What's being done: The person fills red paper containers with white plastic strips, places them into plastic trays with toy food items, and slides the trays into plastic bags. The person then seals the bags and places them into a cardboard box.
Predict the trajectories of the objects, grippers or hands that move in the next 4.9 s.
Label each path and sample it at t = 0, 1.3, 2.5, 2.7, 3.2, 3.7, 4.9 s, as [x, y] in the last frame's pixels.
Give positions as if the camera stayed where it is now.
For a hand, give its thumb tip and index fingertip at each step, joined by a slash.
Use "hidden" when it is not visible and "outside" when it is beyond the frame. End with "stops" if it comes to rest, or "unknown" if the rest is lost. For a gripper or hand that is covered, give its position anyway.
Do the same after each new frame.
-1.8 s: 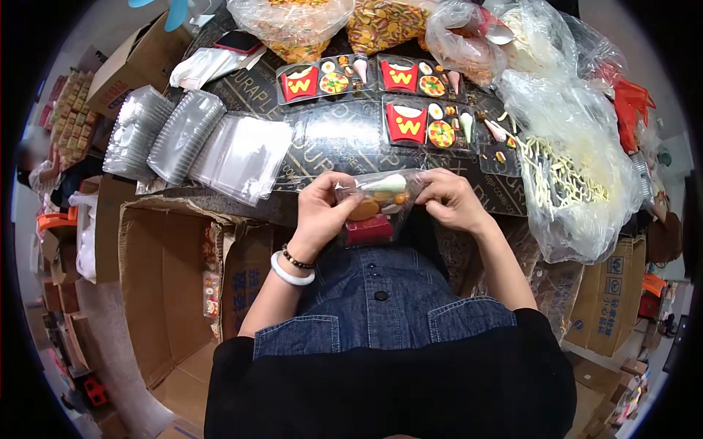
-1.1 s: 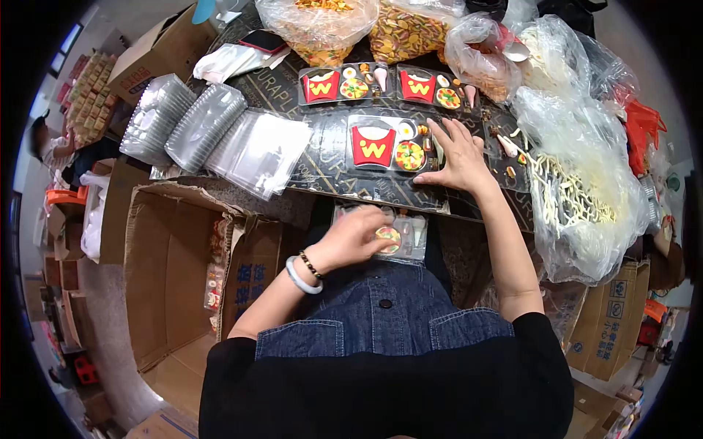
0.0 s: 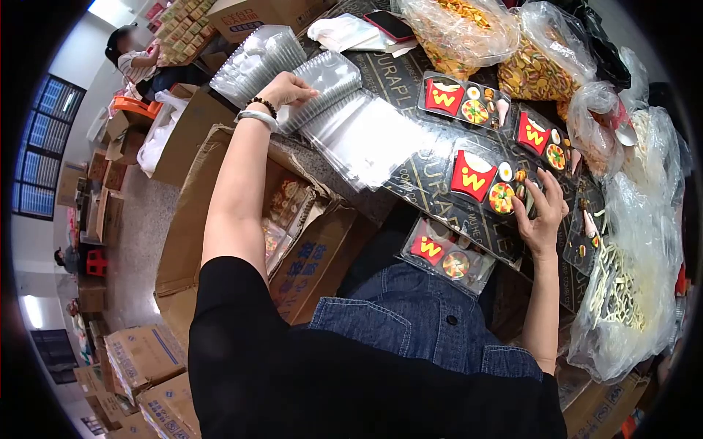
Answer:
toy food tray with red fries carton: [491, 183] [504, 190] [492, 185] [493, 186] [488, 185] [459, 184] [435, 170]
clear plastic tray lid: [319, 85] [512, 192] [492, 185] [493, 185] [487, 184] [459, 184] [434, 169]
clear plastic bag: hidden [384, 141] [369, 135] [369, 136] [370, 135] [371, 135] [439, 173]
left hand: [319, 92]/[310, 97] [496, 142]/[502, 130] [374, 163]/[374, 165] [374, 152]/[368, 157] [367, 157]/[373, 143] [360, 153]/[364, 142] [469, 246]/[509, 222]
right hand: [518, 200]/[530, 181] [550, 282]/[581, 250] [474, 214]/[492, 161] [474, 213]/[493, 159] [468, 210]/[487, 157] [452, 210]/[455, 153] [486, 194]/[483, 182]

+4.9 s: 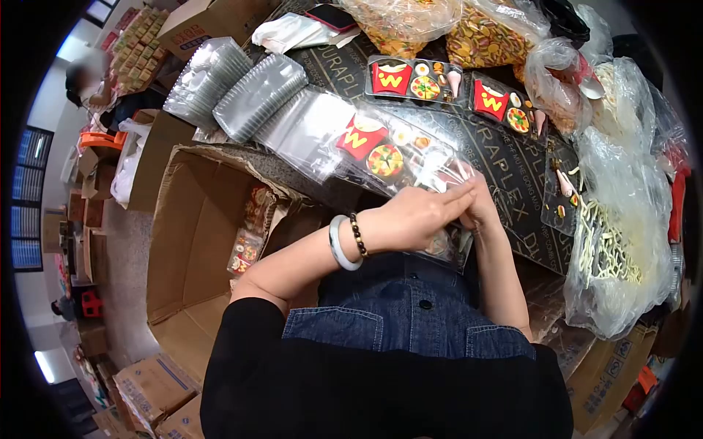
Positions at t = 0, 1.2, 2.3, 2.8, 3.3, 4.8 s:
toy food tray with red fries carton: [387, 153] [424, 208] [431, 184] [416, 234] stops
toy food tray with red fries carton: [509, 109] [509, 109] [509, 109] [509, 126] [444, 152] [448, 149]
clear plastic tray lid: [387, 153] [424, 208] [430, 184] [416, 233] stops
clear plastic tray lid: hidden hidden hidden hidden [261, 88] [446, 147]
clear plastic bag: [390, 156] [425, 200] [431, 185] [416, 234] stops
left hand: [433, 224]/[471, 193] [416, 136]/[425, 135] [409, 199]/[410, 178] [433, 282]/[439, 256] [262, 99]/[255, 106] [423, 120]/[421, 97]
right hand: [445, 169]/[441, 157] [425, 120]/[426, 119] [514, 163]/[519, 141] [492, 155]/[507, 101] [456, 189]/[475, 126] [456, 198]/[453, 124]

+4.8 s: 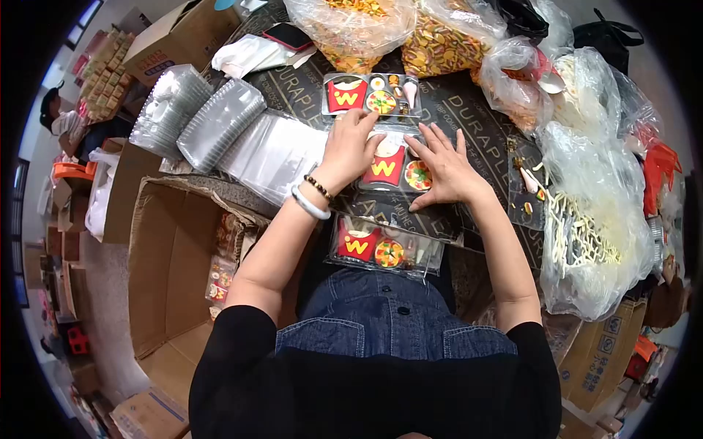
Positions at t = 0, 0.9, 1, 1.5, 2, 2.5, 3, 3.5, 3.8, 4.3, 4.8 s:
toy food tray with red fries carton: [406, 162] [399, 167] [398, 169] [368, 198] [367, 179] [379, 182] [376, 198] [404, 217] [405, 227] [384, 226] [386, 227]
clear plastic tray lid: [404, 160] [401, 166] [399, 168] [369, 196] [368, 178] [380, 181] [392, 199] [405, 216] [406, 227] [384, 226] [386, 226]
clear plastic bag: [275, 157] [274, 158] [274, 159] [272, 154] [287, 158] [370, 181] [380, 195] [404, 208] [405, 219] [384, 220] [386, 224]
left hand: [380, 136]/[377, 113] [296, 204]/[310, 170] [293, 202]/[309, 168] [302, 178]/[307, 165] [305, 200]/[339, 173] [344, 213]/[367, 175] [371, 244]/[455, 206] [364, 140]/[371, 141] [366, 166]/[376, 154] [389, 152]/[393, 150] [372, 156]/[372, 154]
right hand: [419, 210]/[410, 137] [397, 200]/[400, 140] [395, 201]/[398, 140] [378, 225]/[363, 168] [364, 206]/[365, 150] [421, 192]/[438, 170] [444, 229]/[445, 188] [425, 142]/[428, 131] [378, 162]/[370, 150] [411, 130]/[406, 137] [442, 167]/[441, 149]

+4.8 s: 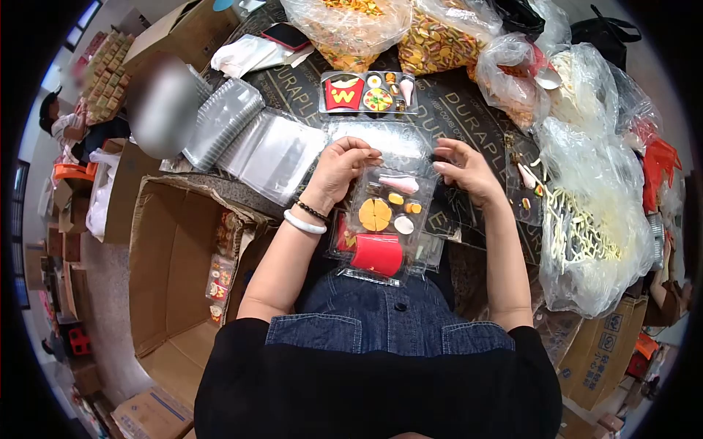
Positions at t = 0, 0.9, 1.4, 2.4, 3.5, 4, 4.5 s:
toy food tray with red fries carton: [383, 223] [382, 239] stops
toy food tray with red fries carton: [368, 92] [368, 92] [368, 92] [393, 169] [391, 165] [394, 145] [390, 143]
clear plastic tray lid: [383, 223] [382, 239] stops
clear plastic tray lid: hidden hidden [210, 128] [218, 116] [386, 160] [392, 144] [388, 143]
clear plastic bag: [383, 221] [382, 239] stops
left hand: [368, 153]/[368, 150] [407, 294]/[421, 280] [280, 133]/[274, 126] [223, 131]/[222, 120] [358, 155]/[346, 128] [302, 189]/[299, 157] [292, 168]/[288, 167]
right hand: [438, 163]/[437, 145] [521, 293]/[518, 302] [456, 195]/[459, 168] [408, 210]/[409, 140] [396, 203]/[389, 141] [391, 175]/[395, 124] [389, 171]/[392, 120]

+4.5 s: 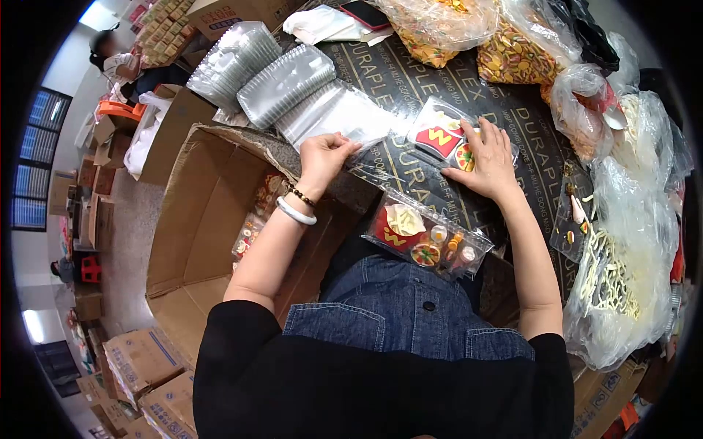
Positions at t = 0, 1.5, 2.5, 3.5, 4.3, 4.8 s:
toy food tray with red fries carton: [459, 143] [427, 148] [497, 156] [429, 222] [435, 225] [441, 282]
clear plastic tray lid: [459, 143] [427, 148] [501, 158] [430, 222] [436, 225] [439, 278]
clear plastic bag: [338, 122] [347, 123] [485, 138] [427, 210] [431, 223] [435, 267]
left hand: [354, 145]/[350, 143] [364, 163]/[399, 130] [455, 83]/[529, 55] [430, 139]/[445, 137] [393, 164]/[402, 146] [443, 324]/[454, 311]
right hand: [451, 171]/[465, 120] [418, 178]/[417, 125] [529, 148]/[535, 135] [457, 115]/[453, 117] [487, 219]/[484, 214] [507, 280]/[502, 275]

